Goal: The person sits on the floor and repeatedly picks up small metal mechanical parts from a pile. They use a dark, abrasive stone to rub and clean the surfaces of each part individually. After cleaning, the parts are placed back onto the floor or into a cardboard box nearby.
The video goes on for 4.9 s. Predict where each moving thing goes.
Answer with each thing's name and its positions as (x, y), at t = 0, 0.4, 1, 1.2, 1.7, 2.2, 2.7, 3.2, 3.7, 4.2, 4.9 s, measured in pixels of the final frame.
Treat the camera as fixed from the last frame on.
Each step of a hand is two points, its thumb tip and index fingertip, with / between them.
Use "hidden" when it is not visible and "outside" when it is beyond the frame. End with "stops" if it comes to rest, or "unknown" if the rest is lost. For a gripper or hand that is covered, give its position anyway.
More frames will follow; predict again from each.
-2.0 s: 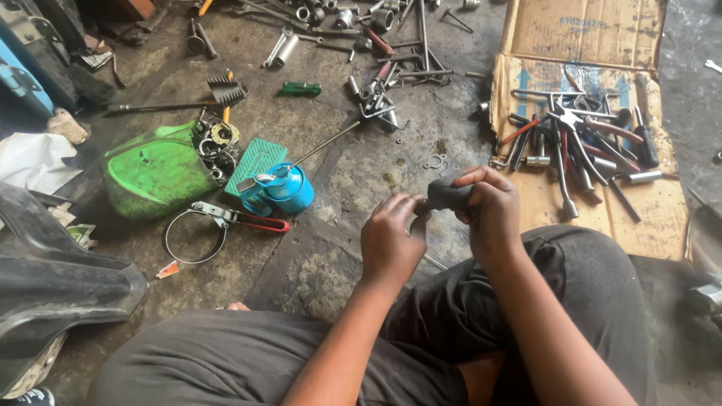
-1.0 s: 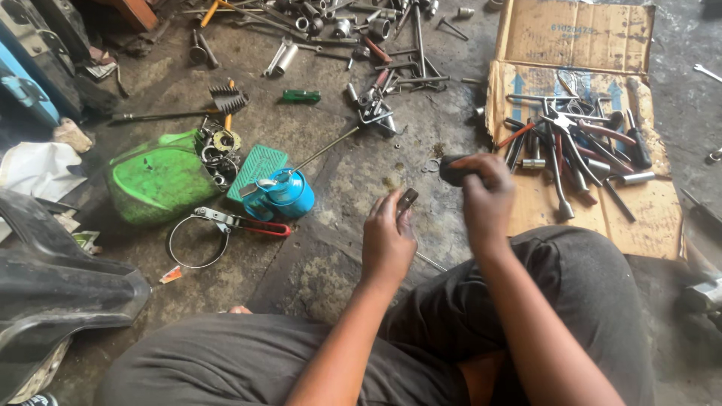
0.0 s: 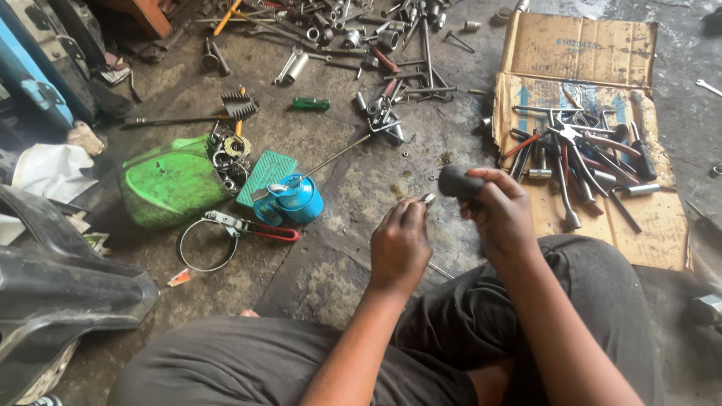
dark abrasive stone: (458, 183) (452, 196) (452, 204) (446, 203) (430, 201) (413, 199) (415, 199) (408, 202) (406, 200) (407, 193) (427, 198)
short dark metal socket: (425, 201) (426, 197) (425, 201) (468, 188) hidden hidden hidden hidden hidden hidden hidden
shiny silver socket: (395, 132) (395, 132) (395, 132) (395, 132) (395, 132) (395, 132) (395, 132) (395, 132) (395, 143) (396, 156) (383, 217)
left hand: (422, 210)/(422, 207) (426, 210)/(423, 204) (408, 198)/(414, 200) (451, 190)/(461, 183) (544, 128)/(555, 106) (415, 118)/(410, 97) (410, 131)/(401, 127) (391, 130)/(383, 108) (405, 128)/(409, 122) (394, 160)/(395, 167) (376, 225)/(379, 215)
right hand: (476, 189)/(467, 178) (475, 201)/(469, 191) (470, 201)/(459, 193) (437, 209)/(436, 202) (416, 196)/(413, 193) (424, 203)/(411, 195) (422, 201)/(412, 196) (416, 203)/(405, 197) (415, 204)/(402, 198) (415, 197)/(407, 188) (433, 219)/(421, 202)

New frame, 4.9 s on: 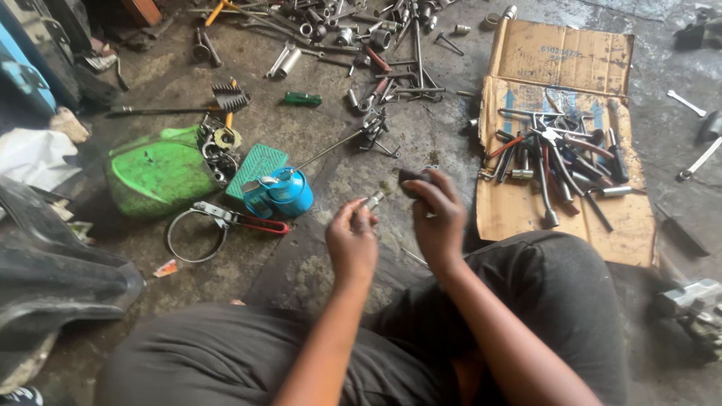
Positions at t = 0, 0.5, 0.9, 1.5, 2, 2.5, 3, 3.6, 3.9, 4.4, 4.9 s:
dark abrasive stone: (413, 182) (392, 198) (407, 190) (400, 193) (421, 188) (404, 180) (428, 177) (439, 181) (415, 181) (397, 187) (418, 183)
shiny silver socket: (371, 202) (375, 203) (378, 203) (381, 208) (379, 208) (383, 205) (385, 202) (393, 201) (385, 211) (375, 206) (379, 201)
left hand: (364, 209)/(367, 200) (383, 210)/(380, 199) (375, 213)/(372, 194) (389, 208)/(382, 199) (386, 212)/(391, 207) (384, 209)/(383, 200) (384, 214)/(382, 193) (390, 206)/(388, 202) (365, 197)/(375, 221) (362, 199)/(378, 222) (362, 199)/(372, 226)
right hand: (418, 202)/(407, 185) (414, 213)/(400, 195) (417, 198)/(406, 183) (418, 210)/(408, 190) (433, 194)/(427, 172) (414, 211)/(402, 191) (431, 201)/(426, 177) (442, 205)/(438, 181) (429, 205)/(417, 180) (408, 218)/(397, 205) (424, 205)/(415, 181)

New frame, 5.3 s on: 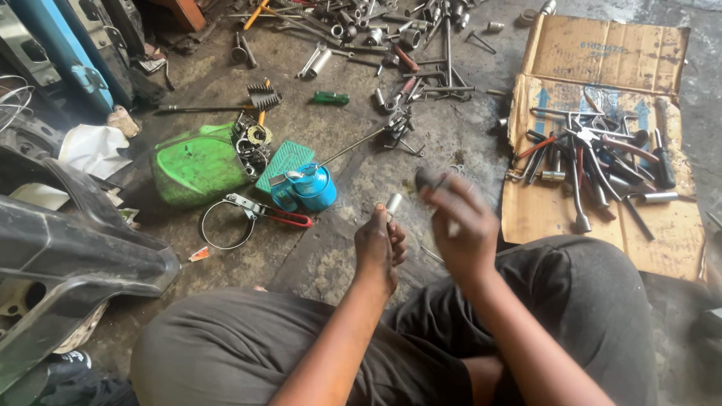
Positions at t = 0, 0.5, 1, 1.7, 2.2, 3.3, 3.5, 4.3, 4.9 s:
dark abrasive stone: (430, 183) (434, 190) (423, 194) (429, 206) (445, 195) (428, 189) (432, 194) (433, 199) (417, 199)
shiny silver socket: (393, 204) (406, 202) (415, 209) (419, 216) (411, 218) (400, 218) (410, 218) (572, 159) (706, 162)
left hand: (378, 205)/(389, 230) (403, 205)/(407, 228) (411, 218)/(410, 209) (408, 227)/(404, 221) (403, 234)/(399, 229) (404, 228)/(395, 235) (414, 229)/(404, 231) (568, 183)/(558, 161) (416, 117)/(401, 105)
right hand: (441, 211)/(425, 196) (448, 200)/(442, 180) (448, 199)/(435, 182) (452, 195)/(444, 189) (460, 201)/(454, 185) (440, 209)/(428, 195) (443, 206)/(432, 190) (445, 204)/(434, 192) (415, 199)/(412, 195)

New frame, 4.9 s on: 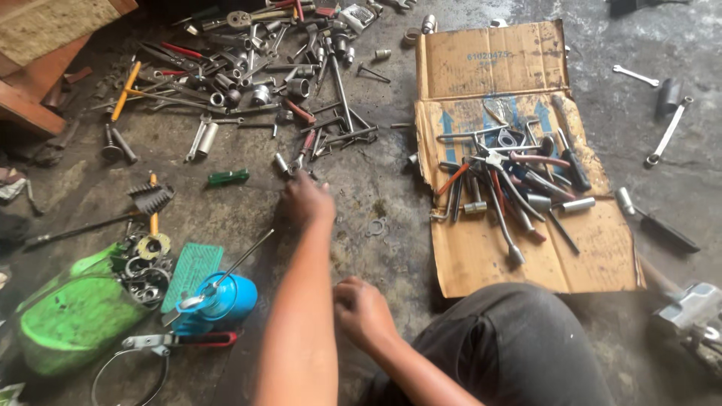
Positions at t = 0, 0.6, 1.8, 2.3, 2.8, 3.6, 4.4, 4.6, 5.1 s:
dark abrasive stone: (340, 301) (330, 299) hidden hidden hidden (360, 270) (295, 355) (294, 328) (310, 319)
shiny silver socket: (624, 201) (624, 201) hidden hidden (616, 161) (543, 184) stops
L-shaped hex key: hidden hidden hidden hidden hidden (339, 324) (308, 336) (303, 339) (289, 344)
left hand: (324, 186)/(304, 176) (297, 190)/(296, 197) (616, 193)/(618, 192) (627, 208)/(626, 210) (648, 158)/(622, 158) (311, 317)/(306, 314) (292, 350)/(287, 347) (301, 359)/(300, 356) (295, 364)/(294, 362)
right hand: (337, 302)/(333, 296) (338, 305)/(325, 296) (336, 282)/(327, 273) (308, 283)/(300, 277) (315, 279)/(307, 273) (377, 271)/(364, 258) (323, 370)/(303, 358) (315, 344)/(293, 336) (326, 338)/(303, 325)

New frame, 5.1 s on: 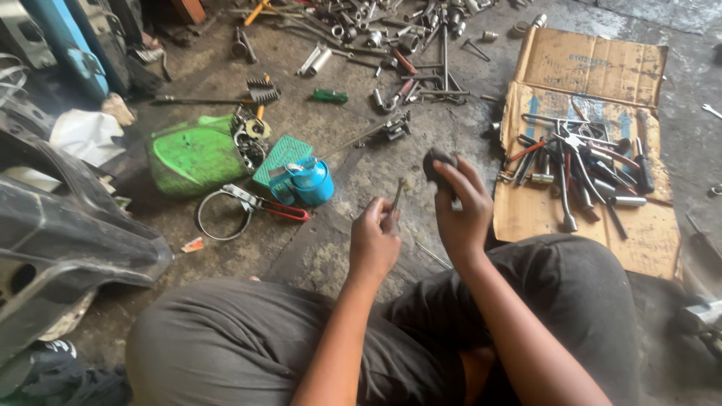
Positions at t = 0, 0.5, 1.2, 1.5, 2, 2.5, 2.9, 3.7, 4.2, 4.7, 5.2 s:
dark abrasive stone: (438, 167) (430, 173) (439, 162) (406, 192) (398, 186) (462, 176) (445, 185) (443, 183) (441, 186) (399, 187) (407, 187)
L-shaped hex key: (396, 197) (403, 195) (415, 188) (409, 194) (399, 204) (390, 214) (389, 247) (392, 214) (394, 193) (392, 197) (390, 201)
left hand: (397, 213)/(394, 213) (401, 211)/(404, 214) (400, 218)/(400, 201) (392, 218)/(392, 198) (395, 216)/(393, 200) (367, 187)/(373, 199) (388, 226)/(390, 220) (387, 216)/(390, 208) (388, 212)/(388, 208) (387, 209)/(390, 210) (382, 209)/(386, 206)
right hand: (440, 189)/(435, 166) (438, 201)/(425, 182) (452, 186)/(440, 163) (423, 216)/(408, 199) (412, 211)/(403, 192) (476, 188)/(478, 167) (461, 193)/(459, 175) (461, 192)/(459, 173) (457, 195)/(455, 176) (409, 211)/(397, 195) (418, 212)/(407, 192)

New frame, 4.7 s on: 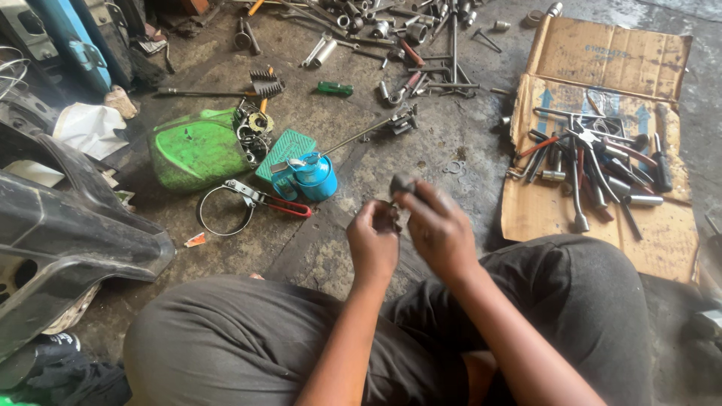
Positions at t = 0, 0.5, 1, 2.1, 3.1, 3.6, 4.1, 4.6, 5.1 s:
dark abrasive stone: (403, 187) (411, 188) (439, 182) (465, 187) (439, 214) (427, 210) (417, 201) stops
L-shaped hex key: (396, 197) (393, 202) (393, 198) (433, 214) (386, 191) hidden hidden hidden hidden
small thin dark metal tool: hidden hidden hidden hidden hidden (405, 126) (414, 130) (423, 135) (432, 140)
left hand: (390, 209)/(394, 210) (385, 209)/(389, 206) (373, 207)/(376, 204) (405, 211)/(410, 211) (392, 196)/(389, 200) (604, 136)/(599, 128) (384, 123)/(377, 111) (399, 144)/(393, 145) (437, 146)/(433, 150)
right hand: (414, 212)/(401, 195) (423, 213)/(411, 193) (439, 202)/(431, 180) (483, 195)/(479, 179) (447, 204)/(441, 201) (430, 204)/(424, 204) (419, 202)/(415, 204) (422, 199)/(414, 201) (430, 198)/(421, 193)

